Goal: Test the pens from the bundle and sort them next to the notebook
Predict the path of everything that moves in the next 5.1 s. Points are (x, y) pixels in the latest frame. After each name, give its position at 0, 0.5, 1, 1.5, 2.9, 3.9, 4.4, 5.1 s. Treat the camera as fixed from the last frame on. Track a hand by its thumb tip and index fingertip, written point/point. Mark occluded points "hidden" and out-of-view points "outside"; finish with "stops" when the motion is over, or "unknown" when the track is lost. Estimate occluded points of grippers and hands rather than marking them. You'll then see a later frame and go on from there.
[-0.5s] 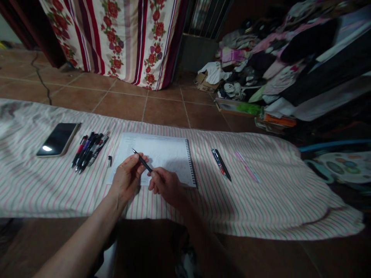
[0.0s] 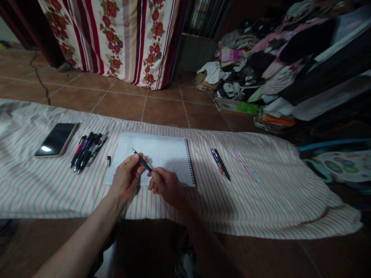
black pen barrel: (146, 164) (140, 172) (150, 168) (152, 169) (153, 169) (154, 169) (149, 167) (148, 167)
small silver pen tip: (134, 151) (143, 149) (159, 163) (161, 164) (161, 164) (165, 163) (170, 160) (165, 168)
left hand: (139, 156)/(141, 156) (148, 159)/(150, 159) (156, 172)/(157, 169) (159, 172)/(161, 169) (158, 170)/(160, 170) (158, 171)/(159, 171) (153, 169)/(153, 168) (152, 168)/(152, 168)
right hand: (153, 173)/(147, 178) (154, 170)/(151, 178) (158, 163)/(159, 165) (161, 162)/(160, 164) (163, 163)/(161, 160) (168, 160)/(164, 160) (170, 162)/(168, 161) (164, 169)/(162, 166)

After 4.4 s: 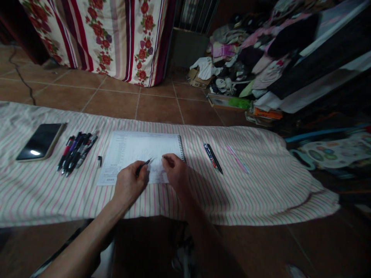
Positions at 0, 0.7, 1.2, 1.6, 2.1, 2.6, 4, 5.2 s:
thin ink refill: hidden hidden hidden hidden (158, 161) (171, 155) (155, 155) (176, 154)
small silver pen tip: (163, 157) (158, 165) stops
left hand: (146, 166)/(147, 166) (144, 166)/(146, 166) (147, 166)/(148, 166) (150, 168)/(152, 168) (150, 169)/(152, 169) (147, 171)/(148, 170) (149, 164)/(146, 174) (149, 166)/(146, 163)
right hand: (163, 159)/(161, 158) (158, 166)/(155, 163) (160, 160)/(157, 159) (157, 159)/(156, 160) (165, 154)/(164, 157) (184, 149)/(181, 151) (170, 153)/(169, 150) (170, 152)/(165, 152)

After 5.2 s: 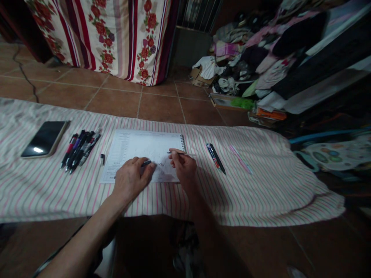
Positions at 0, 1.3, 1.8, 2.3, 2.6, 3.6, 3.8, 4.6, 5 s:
black pen barrel: (143, 164) (145, 163) (145, 163) (144, 161) (139, 162) (147, 160) (147, 161) (149, 162) (151, 163)
thin ink refill: (180, 154) (170, 152) (172, 157) (167, 157) (167, 157) (166, 158) (167, 158) (171, 159) (173, 159)
right hand: (173, 152)/(168, 151) (172, 157)/(167, 152) (176, 163)/(168, 153) (173, 160)/(167, 152) (165, 161)/(162, 158) (167, 160)/(170, 162) (165, 162)/(169, 164) (171, 165)/(171, 165) (171, 165)/(170, 165)

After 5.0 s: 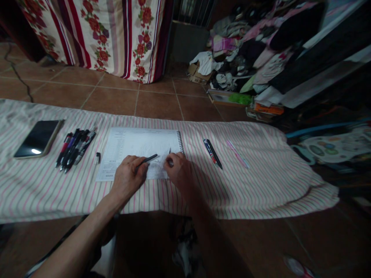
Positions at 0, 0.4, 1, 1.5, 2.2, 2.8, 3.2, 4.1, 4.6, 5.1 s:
thin ink refill: (170, 155) (170, 155) (167, 156) (164, 158) (168, 151) (177, 146) stops
right hand: (168, 161)/(167, 161) (171, 162)/(172, 159) (171, 161)/(170, 160) (170, 163)/(168, 158) (168, 155)/(166, 156) (179, 144)/(177, 147) stops

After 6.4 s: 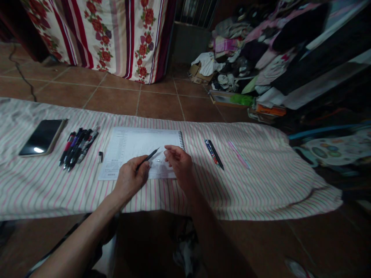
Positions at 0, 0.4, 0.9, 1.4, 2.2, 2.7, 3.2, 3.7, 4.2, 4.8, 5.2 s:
black pen barrel: (147, 159) (142, 158) (143, 158) (146, 161) (148, 162) (149, 162) (149, 162) (150, 164) stops
small silver pen tip: (159, 161) (158, 161) (162, 150) (162, 153) (160, 156) (159, 157) (157, 159) (159, 162) (159, 161) (159, 160) (158, 164)
left hand: (148, 163)/(150, 158) (144, 161)/(147, 158) (143, 163)/(147, 158) (147, 164)/(150, 160) (149, 166)/(152, 162) (148, 165)/(152, 162) (148, 166)/(152, 163) (151, 169)/(153, 164) stops
right hand: (166, 152)/(164, 148) (159, 161)/(155, 159) (163, 154)/(159, 151) (166, 151)/(165, 150) (162, 155)/(161, 153) (160, 156)/(159, 154) (159, 159)/(157, 157) (159, 160)/(159, 165) (160, 155)/(158, 160) (160, 161)/(158, 159) (158, 161)/(160, 169)

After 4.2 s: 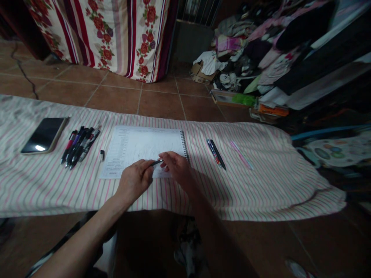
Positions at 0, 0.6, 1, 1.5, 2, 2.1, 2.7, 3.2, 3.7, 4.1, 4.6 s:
black pen barrel: (152, 164) (152, 163) (153, 165) (151, 162) (152, 165) (152, 165) (152, 162) (151, 162) (150, 162) (135, 152) (104, 150)
small silver pen tip: (161, 160) (161, 159) (160, 163) (160, 158) (159, 162) (159, 162) (160, 159) (159, 158) (157, 159) (142, 145) (112, 142)
left hand: (152, 167)/(156, 164) (151, 166)/(155, 164) (152, 169)/(155, 165) (150, 167)/(154, 165) (152, 168)/(153, 168) (152, 169)/(153, 169) (151, 167)/(155, 165) (150, 166)/(154, 164) (148, 167)/(151, 165) (134, 157)/(136, 153) (107, 152)/(106, 149)
right hand: (162, 155)/(160, 159) (162, 160)/(160, 158) (160, 160)/(162, 168) (161, 160)/(159, 157) (161, 164)/(158, 163) (161, 164)/(158, 163) (161, 161)/(159, 158) (158, 158)/(158, 158) (156, 158)/(156, 160) (158, 156)/(157, 152) (160, 157)/(157, 156)

